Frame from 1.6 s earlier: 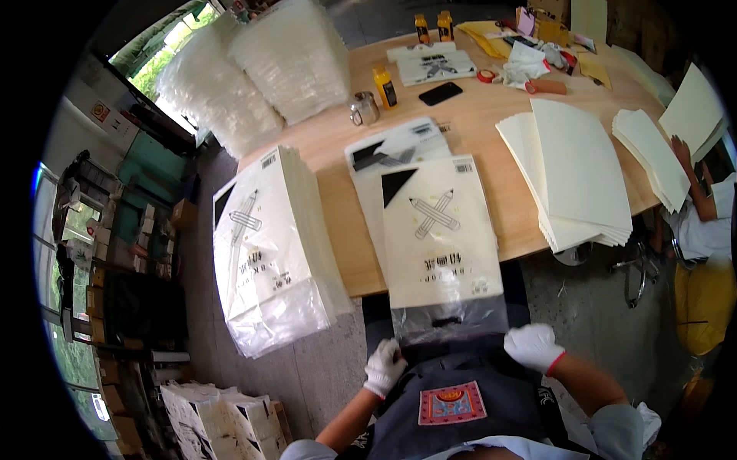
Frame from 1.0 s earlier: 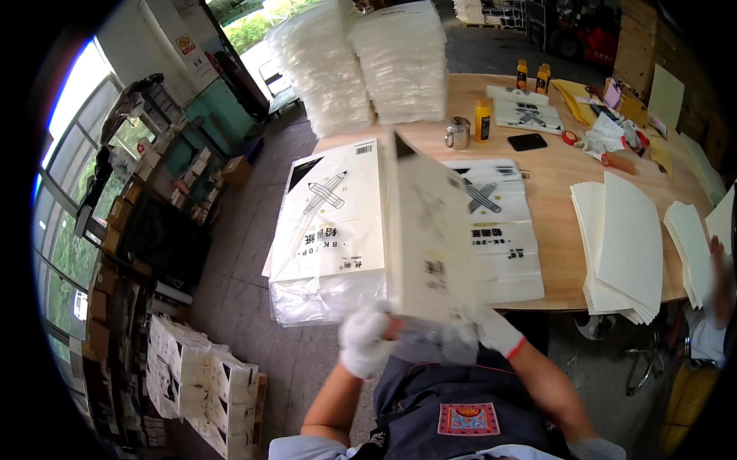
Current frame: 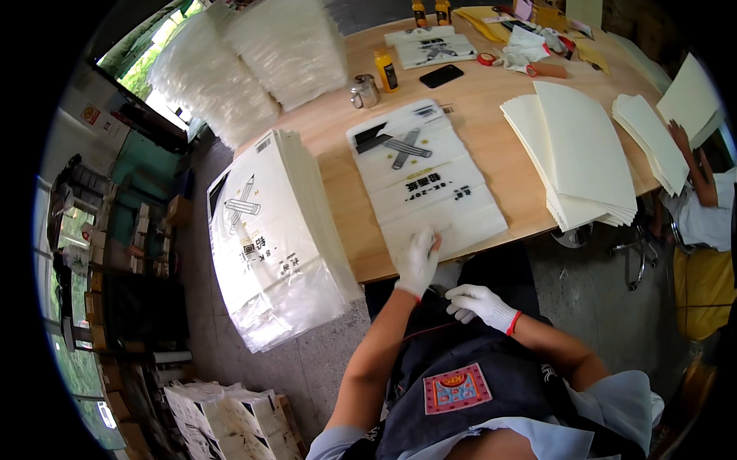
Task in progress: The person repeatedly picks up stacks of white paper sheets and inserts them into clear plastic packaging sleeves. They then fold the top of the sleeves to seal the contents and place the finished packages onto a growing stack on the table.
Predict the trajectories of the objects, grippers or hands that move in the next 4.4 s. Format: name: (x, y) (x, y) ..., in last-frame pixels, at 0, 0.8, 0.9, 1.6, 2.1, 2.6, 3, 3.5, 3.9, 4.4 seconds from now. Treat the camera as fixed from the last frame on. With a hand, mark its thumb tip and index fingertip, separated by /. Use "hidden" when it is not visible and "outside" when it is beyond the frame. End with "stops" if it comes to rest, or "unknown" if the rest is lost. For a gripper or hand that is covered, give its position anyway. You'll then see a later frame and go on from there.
clear printed plastic sleeve: (421, 178) (432, 179) (434, 180) (444, 190) (475, 189) (480, 180) (461, 183) (450, 227) (424, 203) (459, 187)
bundle of white paper sheets: (585, 144) (585, 144) (585, 144) (585, 144) (585, 144) (591, 150) (561, 209) (550, 212) (498, 245) (464, 201)
left hand: (441, 250)/(433, 243) (440, 228)/(433, 226) (441, 222)/(437, 224) (460, 195)/(463, 182) (490, 247)/(494, 241) (492, 218)/(496, 210) (493, 216)/(500, 211) (529, 283)/(524, 235) (450, 224)/(448, 180) (526, 266)/(540, 260)
right hand: (457, 298)/(448, 298) (468, 252)/(459, 254) (465, 247)/(457, 249) (477, 221)/(474, 227) (496, 240)/(490, 225) (562, 193)/(565, 188) (541, 260)/(545, 249) (543, 251)/(542, 239) (536, 277)/(543, 265) (476, 233)/(472, 224)

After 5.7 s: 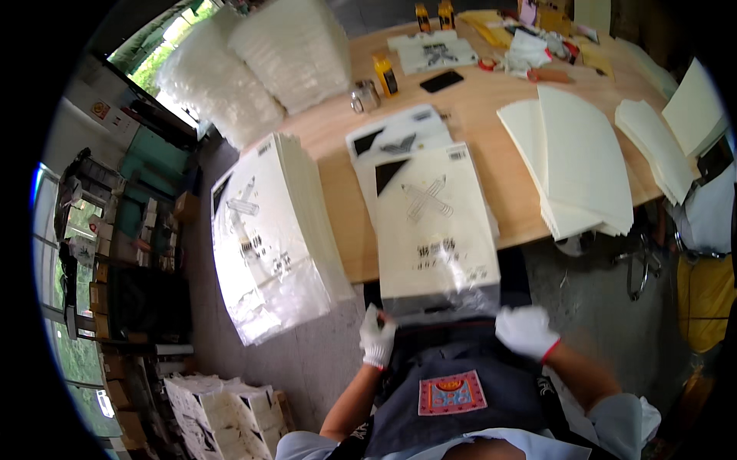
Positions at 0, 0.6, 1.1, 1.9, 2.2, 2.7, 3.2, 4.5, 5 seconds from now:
clear printed plastic sleeve: (435, 230) (427, 236) (387, 221) (253, 234) stops
bundle of white paper sheets: (435, 225) (428, 225) (384, 213) (251, 222) stops
clear printed plastic sleeve: (397, 138) (397, 138) (397, 138) (397, 138) (397, 138) (397, 138) (397, 138) (416, 187) (427, 177)
left hand: (391, 318)/(384, 321) (369, 325)/(371, 326) (344, 290)/(343, 296) (411, 433)/(428, 428) outside/(445, 459) outside outside (424, 222)/(426, 223) (408, 184)/(408, 174)
right hand: (504, 323)/(511, 325) (481, 292)/(476, 292) (446, 274)/(435, 270) (416, 293)/(418, 303) (444, 296)/(443, 306) (447, 295)/(444, 304) (446, 299)/(444, 307) (458, 287)/(453, 295) (467, 220)/(472, 220)

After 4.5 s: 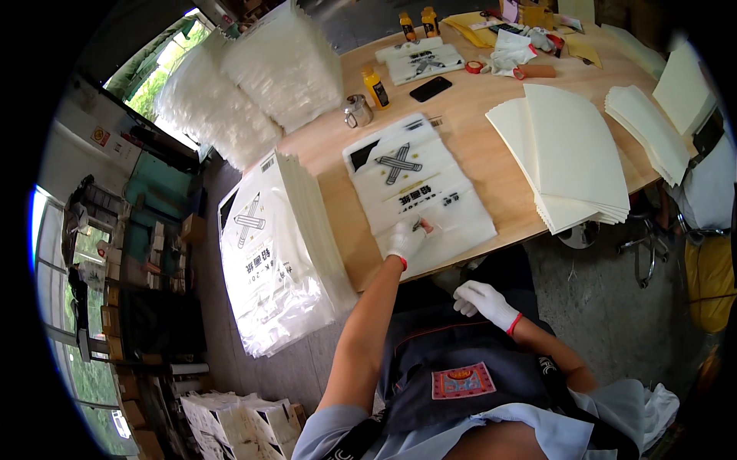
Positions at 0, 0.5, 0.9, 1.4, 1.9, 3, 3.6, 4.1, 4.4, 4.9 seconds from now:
clear printed plastic sleeve: (415, 193) (424, 183) (443, 200) (437, 184) (444, 188) (428, 204) (423, 190) (426, 240) (436, 257) (440, 237)
bundle of white paper sheets: (576, 147) (576, 147) (576, 147) (576, 147) (582, 147) (507, 211) (451, 211) (436, 259) (440, 271) (439, 228)
left hand: (425, 226)/(426, 228) (405, 191)/(404, 181) (501, 235)/(520, 215) (472, 231)/(476, 220) (504, 223)/(509, 212) (397, 185)/(412, 161) (504, 274)/(513, 266) (460, 321)/(463, 317) (408, 339)/(406, 342) (403, 326)/(397, 328)
right hand: (461, 287)/(458, 296) (466, 221)/(472, 221) (464, 222)/(463, 219) (528, 211)/(526, 204) (554, 200)/(555, 196) (536, 271)/(544, 258) (467, 251)/(464, 236) (508, 284)/(514, 270) (513, 320)/(523, 323) (515, 305)/(524, 310)

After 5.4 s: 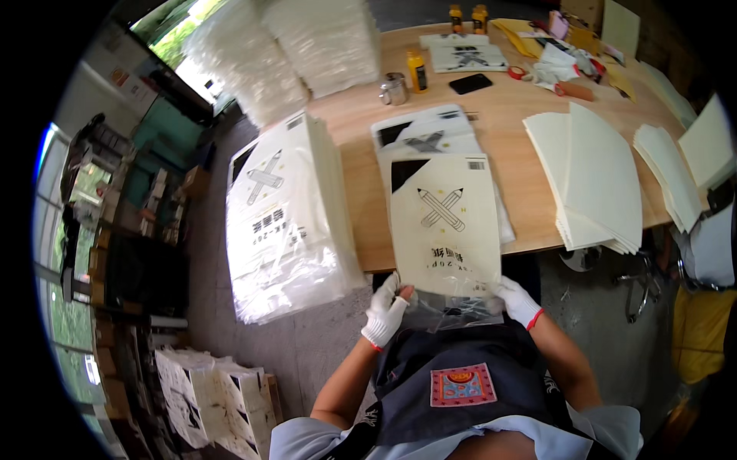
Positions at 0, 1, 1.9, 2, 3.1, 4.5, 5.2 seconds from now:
clear printed plastic sleeve: (444, 236) (269, 209) stops
bundle of white paper sheets: (444, 225) (267, 197) stops
clear printed plastic sleeve: (424, 133) (424, 133) (463, 180) (464, 181) (475, 183) (426, 203) (442, 206)
bundle of white paper sheets: (605, 172) (605, 172) (605, 172) (605, 172) (606, 176) (500, 260) (459, 239)
left hand: (410, 291)/(408, 290) (421, 271)/(417, 268) (425, 152)/(424, 144) (432, 158)/(431, 148) (501, 238)/(509, 223) (466, 269)/(471, 227) (478, 280)/(484, 274)
right hand: (488, 285)/(481, 281) (427, 305)/(422, 300) (482, 226)/(488, 247) (483, 228)/(488, 249) (571, 207)/(573, 204) (513, 278)/(526, 274) (496, 290)/(503, 273)

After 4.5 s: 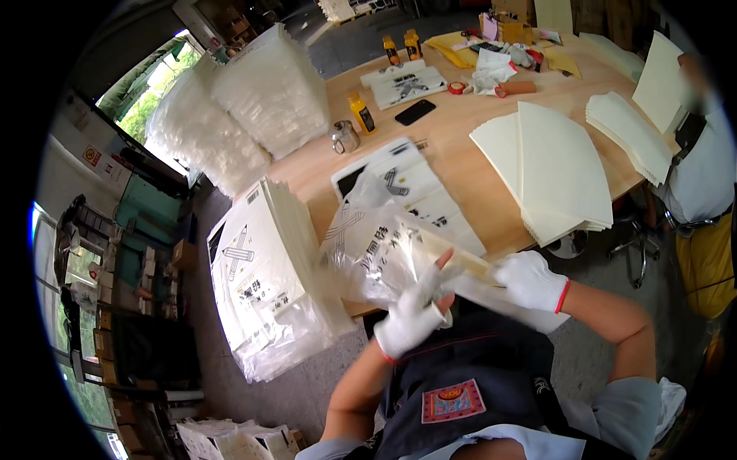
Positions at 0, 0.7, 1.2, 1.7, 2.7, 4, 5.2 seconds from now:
clear printed plastic sleeve: (374, 247) (402, 242) (426, 278) (432, 255) (254, 276) stops
bundle of white paper sheets: (472, 276) (429, 267) (432, 287) (432, 249) (247, 263) stops
clear printed plastic sleeve: (412, 193) (412, 193) (412, 193) (412, 193) (412, 193) (416, 218) (472, 217)
left hand: (437, 294)/(434, 254) (458, 300)/(463, 292) (408, 378)/(403, 378) (411, 347)/(401, 349) (223, 346)/(228, 346) (385, 205)/(388, 208) (472, 256)/(475, 245)
right hand: (491, 289)/(503, 282) (479, 304)/(480, 287) (512, 335)/(521, 336) (503, 320)/(514, 323) (300, 281)/(300, 279) (442, 236)/(444, 244) (538, 202)/(540, 196)

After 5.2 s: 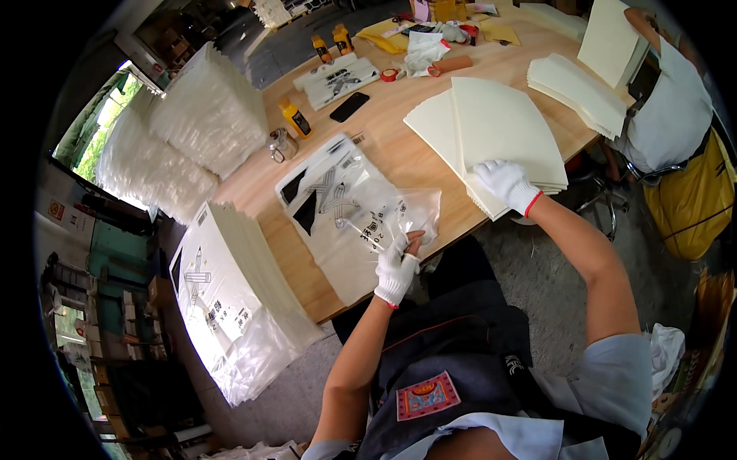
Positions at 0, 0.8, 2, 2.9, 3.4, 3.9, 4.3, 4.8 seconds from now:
clear printed plastic sleeve: (363, 219) (363, 249) (335, 228) (386, 295) (372, 256) (259, 297) (212, 307) (212, 307)
bundle of white paper sheets: (507, 129) (465, 215) (385, 246) (386, 291) (368, 244) (249, 282) (207, 296) (207, 296)
left hand: (419, 244)/(420, 233) (462, 273)/(449, 230) (398, 256)/(403, 248) (402, 394)/(396, 393) (370, 356)/(368, 362) (250, 371)/(227, 364) (232, 380)/(226, 379) (378, 257)/(372, 256)
right hand: (481, 176)/(482, 170) (470, 246)/(464, 226) (412, 285)/(400, 263) (495, 352)/(502, 348) (475, 297)/(480, 300) (337, 292)/(332, 299) (290, 339)/(300, 339) (411, 319)/(416, 323)

